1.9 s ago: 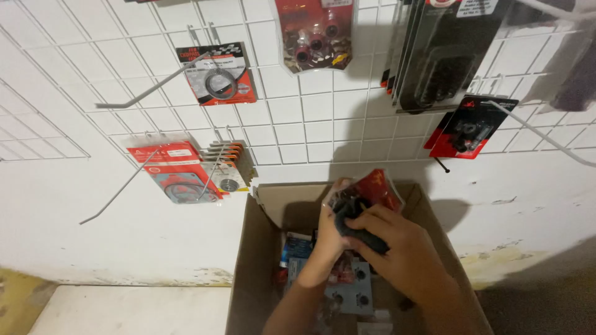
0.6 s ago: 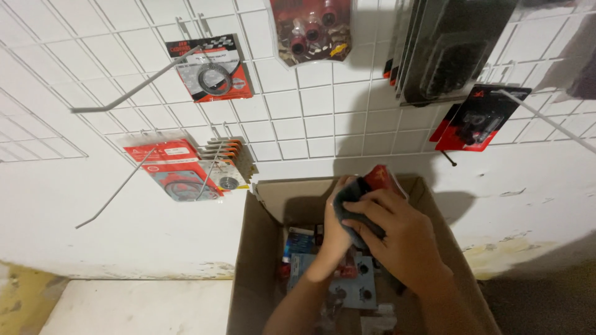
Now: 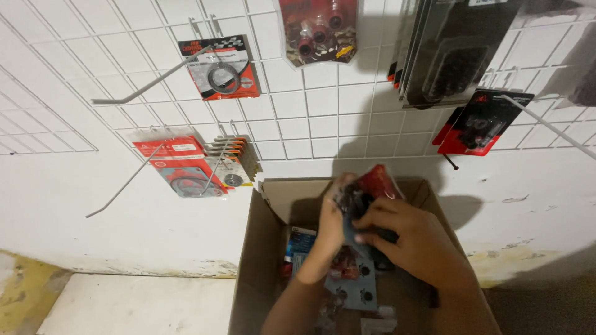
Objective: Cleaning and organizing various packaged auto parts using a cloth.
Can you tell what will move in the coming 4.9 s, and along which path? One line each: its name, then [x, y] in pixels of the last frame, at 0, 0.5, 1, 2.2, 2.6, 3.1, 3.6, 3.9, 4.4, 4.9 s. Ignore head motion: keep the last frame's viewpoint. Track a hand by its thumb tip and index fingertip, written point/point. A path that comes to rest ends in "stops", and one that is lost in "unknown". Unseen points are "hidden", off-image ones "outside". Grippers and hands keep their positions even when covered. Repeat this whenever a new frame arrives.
red blister pack of rollers: [365, 194] [366, 193] [351, 200] [368, 219] [369, 218] [365, 211] [400, 188] [405, 198] [364, 219] [378, 219]
dark grey cloth: [361, 226] [358, 222] [389, 207] [413, 228] [417, 227] [413, 232] [371, 214] [365, 217] [392, 207] [429, 210]
left hand: [367, 200]/[361, 176] [366, 199]/[368, 186] [354, 193]/[353, 175] [369, 199]/[368, 178] [364, 200]/[363, 185] [362, 201]/[363, 183] [367, 206]/[372, 185] [367, 207]/[372, 183] [371, 207]/[372, 183] [356, 210]/[371, 187]
right hand: [362, 242]/[359, 231] [365, 238]/[358, 228] [387, 220]/[386, 206] [406, 197]/[410, 187] [406, 204]/[414, 189] [403, 214]/[405, 196] [372, 225]/[362, 211] [366, 231]/[355, 218] [387, 210]/[380, 196] [414, 206]/[408, 195]

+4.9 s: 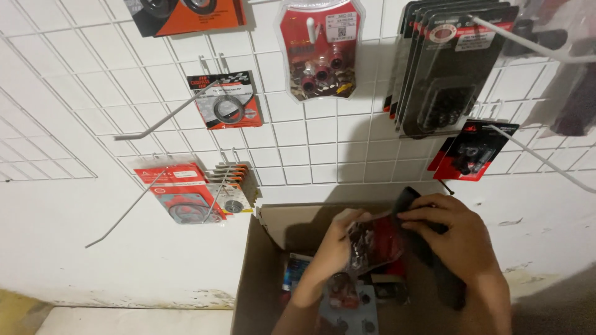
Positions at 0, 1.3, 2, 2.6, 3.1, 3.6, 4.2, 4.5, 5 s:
red blister pack of rollers: [374, 242] [369, 248] [370, 255] [369, 248] [360, 256] [361, 226] [357, 237] [360, 244] [372, 243]
dark grey cloth: [424, 233] [407, 240] [402, 251] [401, 241] [374, 242] [387, 244] [392, 250] [378, 221] [411, 233]
left hand: [353, 234]/[367, 210] [367, 226]/[375, 226] [372, 240]/[380, 233] [373, 231]/[376, 219] [370, 223]/[373, 207] [359, 219]/[364, 206] [364, 217]/[366, 203] [367, 219]/[370, 206] [363, 230]/[361, 210]
right hand: [409, 229]/[402, 218] [392, 232]/[390, 230] [389, 242]/[385, 234] [388, 236]/[386, 230] [364, 224]/[356, 222] [378, 253]/[376, 243] [383, 240]/[377, 225] [377, 236]/[370, 227] [401, 232]/[400, 219]

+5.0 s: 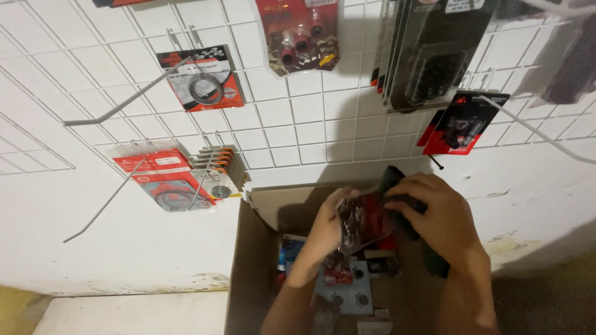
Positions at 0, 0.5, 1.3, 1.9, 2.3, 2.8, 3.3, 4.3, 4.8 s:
red blister pack of rollers: [363, 221] [357, 231] [366, 226] [373, 235] [372, 237] [363, 227] [364, 217] [346, 218] [350, 212]
dark grey cloth: [402, 209] [380, 213] [385, 190] [386, 202] [386, 207] [409, 217] [415, 224] [387, 235] [394, 240]
left hand: [353, 208]/[352, 188] [363, 216]/[365, 191] [359, 209]/[366, 194] [367, 217]/[377, 208] [363, 219]/[378, 210] [360, 213]/[368, 202] [364, 204]/[356, 182] [342, 262]/[332, 220] [349, 228]/[344, 201]
right hand: [392, 209]/[391, 196] [375, 230]/[370, 220] [383, 210]/[375, 203] [385, 215]/[382, 211] [388, 216]/[385, 218] [399, 209]/[398, 209] [395, 198]/[400, 183] [372, 197]/[373, 200] [374, 201]/[379, 202]

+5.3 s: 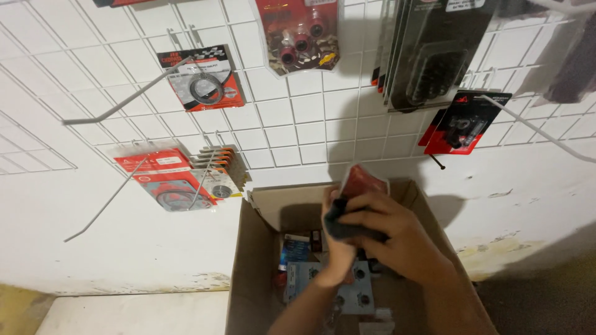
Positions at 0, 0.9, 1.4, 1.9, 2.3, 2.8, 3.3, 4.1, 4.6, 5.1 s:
red blister pack of rollers: [361, 188] [348, 177] [338, 181] [341, 175] [341, 179] [355, 205] [358, 221] [367, 212] [357, 225] [366, 188]
dark grey cloth: [349, 226] [352, 228] [378, 228] [373, 217] [377, 220] [381, 175] [366, 194] [389, 176] [378, 189] [373, 197]
left hand: [358, 209]/[349, 188] [342, 187]/[344, 180] [341, 198]/[337, 176] [315, 176]/[332, 146] [312, 171]/[342, 143] [342, 168]/[359, 160] [346, 181]/[369, 166] [343, 167]/[352, 178] [346, 174]/[366, 166] [345, 172]/[355, 176]
right hand: [355, 244]/[340, 226] [338, 225]/[334, 204] [385, 206]/[395, 184] [380, 207]/[377, 183] [386, 202]/[381, 184] [388, 188]/[367, 193] [364, 214]/[341, 212] [401, 189]/[382, 182] [372, 225]/[374, 233] [358, 222]/[338, 228]

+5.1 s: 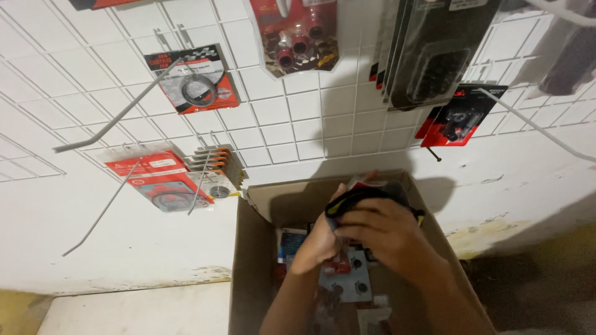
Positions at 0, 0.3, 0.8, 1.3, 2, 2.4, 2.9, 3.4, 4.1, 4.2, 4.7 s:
red blister pack of rollers: [359, 189] [355, 230] [358, 218] [357, 231] [346, 204] [328, 190] [347, 194] [354, 191] [331, 191] [334, 190] [343, 190]
dark grey cloth: [365, 199] [367, 194] [385, 193] [373, 191] [378, 211] [358, 237] [351, 209] [346, 214] [353, 209] [355, 215] [358, 222]
left hand: [338, 175]/[347, 177] [344, 174]/[369, 180] [331, 188]/[364, 171] [347, 196]/[370, 191] [309, 162]/[334, 161] [296, 184]/[318, 157] [324, 188]/[353, 168] [329, 183]/[348, 184] [298, 184]/[327, 163] [302, 182]/[328, 163] [319, 187]/[350, 173]
right hand: [352, 224]/[333, 230] [366, 209]/[342, 209] [390, 194]/[374, 190] [372, 224]/[356, 210] [379, 202]/[364, 189] [366, 239]/[355, 220] [357, 232]/[346, 221] [353, 227]/[335, 228] [365, 232]/[349, 226] [350, 252]/[335, 242] [372, 235]/[354, 225]

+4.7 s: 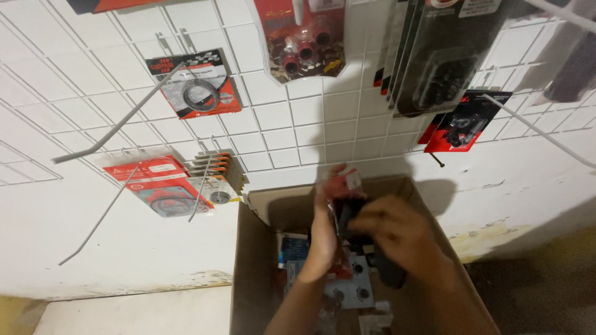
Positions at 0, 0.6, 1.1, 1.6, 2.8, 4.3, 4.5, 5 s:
red blister pack of rollers: [343, 191] [361, 195] [359, 216] [348, 200] [301, 24] [300, 26] outside hidden
dark grey cloth: [359, 223] [354, 218] [386, 224] [337, 311] [337, 311] [337, 311] [337, 311] [354, 261]
left hand: [319, 189]/[349, 174] [336, 183]/[345, 182] [365, 201]/[358, 179] [346, 191]/[322, 212] [235, 14]/outside [269, 49]/[226, 2] [261, 95]/[258, 78] [335, 203]/[326, 195]
right hand: [372, 236]/[354, 226] [361, 232]/[340, 233] [384, 188]/[378, 180] [386, 196]/[375, 178] [362, 19]/outside [347, 40]/outside [352, 89]/[350, 71] [359, 274]/[346, 230]

